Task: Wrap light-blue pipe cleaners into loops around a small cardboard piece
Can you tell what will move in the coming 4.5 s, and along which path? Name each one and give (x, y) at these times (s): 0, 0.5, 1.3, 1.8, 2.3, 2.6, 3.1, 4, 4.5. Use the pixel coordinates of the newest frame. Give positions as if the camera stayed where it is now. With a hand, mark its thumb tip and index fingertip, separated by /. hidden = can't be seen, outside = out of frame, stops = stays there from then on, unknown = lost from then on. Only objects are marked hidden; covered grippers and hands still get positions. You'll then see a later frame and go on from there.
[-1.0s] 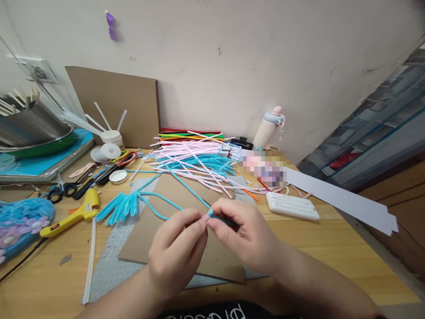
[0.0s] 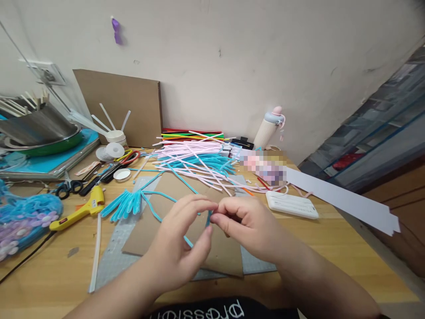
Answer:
long light-blue pipe cleaner strand: (209, 217) (208, 223) (208, 236) (206, 237) (208, 239) (209, 242) (205, 258) (204, 274) (205, 262)
left hand: (209, 227)/(217, 210) (209, 229)/(211, 222) (192, 244)/(203, 235) (196, 237)/(200, 246) (197, 244)/(203, 240) (195, 247)/(203, 244) (205, 259)/(199, 267) (205, 270)/(197, 281) (206, 263)/(201, 273)
right hand: (214, 217)/(222, 230) (215, 226)/(219, 237) (207, 232)/(214, 244) (210, 248)/(218, 254) (209, 236)/(212, 248) (212, 241)/(215, 249) (211, 266)/(221, 272) (216, 280)/(215, 281) (208, 264)/(212, 268)

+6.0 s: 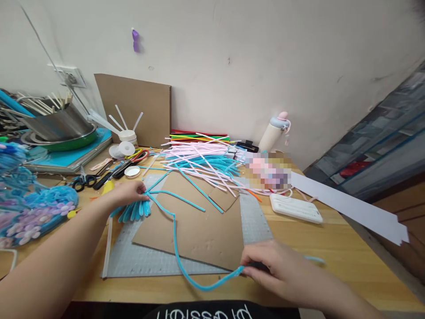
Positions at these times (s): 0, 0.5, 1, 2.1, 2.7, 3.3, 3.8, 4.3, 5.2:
looped light-blue pipe cleaner bundle: (134, 208) (129, 208) hidden (116, 189) stops
long light-blue pipe cleaner strand: (212, 287) (213, 285) (221, 215) (222, 217) (233, 225) (207, 173) (204, 197) (172, 246) (210, 189)
light-blue pipe cleaner: (203, 192) (203, 192) (203, 192) (201, 187) (268, 171) (250, 209) (226, 190) (223, 183) (219, 188)
right hand: (248, 270)/(247, 275) (253, 262)/(254, 268) (234, 230)/(225, 214) (202, 190)/(199, 186) (262, 180)/(257, 184) (255, 221)/(244, 219) (223, 200)/(217, 188) (226, 195)/(215, 182) (221, 195)/(215, 196)

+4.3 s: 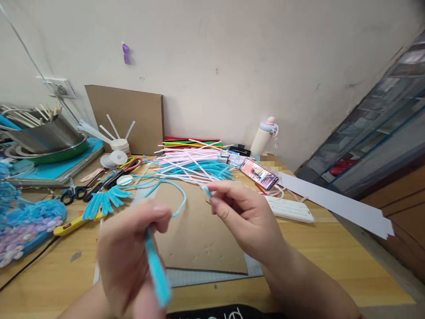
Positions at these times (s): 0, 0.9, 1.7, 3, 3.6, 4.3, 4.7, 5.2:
long light-blue pipe cleaner strand: (154, 259) (200, 196) (199, 199) (205, 206) (186, 232) (198, 228) (200, 229) (203, 235)
light-blue pipe cleaner: (207, 191) (205, 198) (204, 199) hidden hidden (231, 231) (206, 229) (230, 256)
left hand: (180, 276)/(175, 213) (202, 201)/(197, 200) (201, 204)/(195, 204) (191, 215)/(212, 207) (191, 233)/(196, 232) (195, 231)/(199, 226) (194, 233)/(197, 232) (190, 240)/(200, 235)
right hand: (213, 202)/(203, 190) (211, 202)/(204, 203) (207, 203)/(206, 212) (201, 212)/(207, 215) (200, 230)/(201, 234) (207, 229)/(207, 240) (204, 232)/(207, 239) (207, 232)/(210, 246)

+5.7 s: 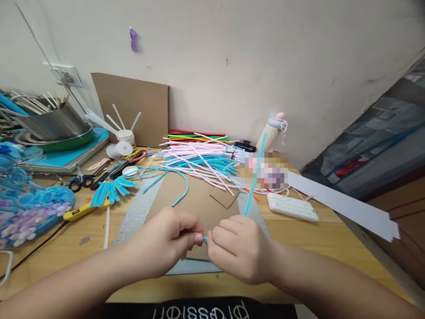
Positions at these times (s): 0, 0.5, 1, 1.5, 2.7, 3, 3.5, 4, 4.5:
long light-blue pipe cleaner strand: (205, 238) (207, 232) (201, 234) (209, 246) (207, 263) (207, 265) (210, 248) (209, 236) (211, 250)
light-blue pipe cleaner: (249, 204) (246, 269) (212, 237) (213, 247) (251, 284) (251, 284) (254, 267) (247, 271) (252, 278)
left hand: (201, 234)/(196, 249) (198, 236)/(196, 243) (203, 236)/(201, 238) (197, 240)/(202, 253) (202, 263)/(201, 267) (204, 264)/(201, 268) (204, 249)/(202, 252) (198, 237)/(202, 241) (203, 253)/(197, 262)
right hand: (213, 248)/(221, 260) (212, 238)/(219, 239) (212, 241)/(219, 244) (215, 257)/(224, 263) unknown

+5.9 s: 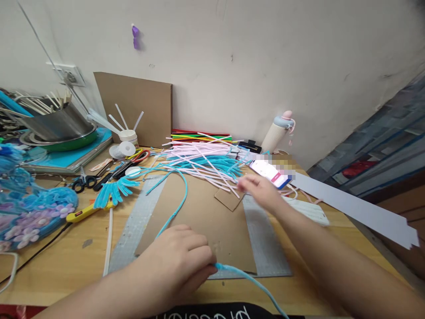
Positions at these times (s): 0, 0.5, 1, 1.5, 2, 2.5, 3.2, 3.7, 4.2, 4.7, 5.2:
long light-blue pipe cleaner strand: (218, 266) (212, 244) (216, 249) (212, 251) (211, 242) (209, 244) (212, 254) (202, 235) (197, 213) (168, 210) (165, 210)
light-blue pipe cleaner: (258, 284) (246, 279) (248, 288) (228, 255) (237, 259) (248, 283) (228, 259) (244, 274) (202, 287) (209, 229) (206, 233)
bunch of light-blue pipe cleaners: hidden hidden hidden hidden hidden hidden hidden hidden (219, 163) (197, 159) (197, 155)
left hand: (213, 264)/(211, 268) (201, 246)/(206, 248) (205, 250)/(202, 255) (203, 250)/(202, 257) (202, 246)/(203, 248) (203, 248)/(201, 250) (202, 256)/(204, 264) (181, 200)/(182, 202) (183, 215)/(198, 200) (190, 222)/(197, 223) (190, 224)/(193, 227)
right hand: (243, 180)/(241, 188) (217, 243)/(218, 257) (212, 246)/(220, 257) (217, 255)/(221, 261) (217, 248)/(220, 255) (212, 247)/(216, 252) (218, 260)/(225, 264) (249, 285)/(249, 283) (191, 188)/(187, 186) (213, 161)/(207, 155) (208, 155)/(207, 153)

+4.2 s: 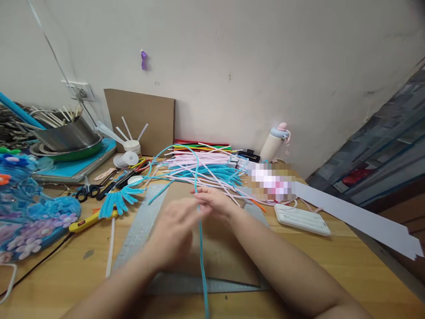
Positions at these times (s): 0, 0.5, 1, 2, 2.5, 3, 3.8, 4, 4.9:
long light-blue pipe cleaner strand: (200, 222) (170, 218) (168, 218) (157, 216) (172, 222) (189, 228) (190, 222) (188, 205) (215, 183)
light-blue pipe cleaner: (205, 297) (211, 238) (208, 243) (195, 224) (199, 267) (199, 240) (207, 290) (231, 254) (215, 183)
bunch of light-blue pipe cleaners: (220, 172) (199, 168) (199, 164) (219, 108) (213, 210) (225, 212) stops
light-blue pipe cleaner: hidden hidden hidden hidden (232, 194) (254, 234) (256, 208) (256, 215) (236, 221)
left hand: (186, 223)/(201, 208) (193, 231)/(199, 232) (192, 233)/(196, 236) (183, 221)/(187, 220) (206, 265)/(207, 251) (213, 246)/(213, 226) (215, 314)/(237, 311) (229, 257)/(233, 271) (216, 187)/(214, 185)
right hand: (194, 196)/(190, 194) (214, 170)/(208, 164) (209, 164)/(208, 162) (235, 113)/(238, 115) (237, 207)/(230, 197) (226, 198)/(216, 197) (238, 172)/(233, 173) (231, 178)/(227, 178) (223, 184)/(223, 188)

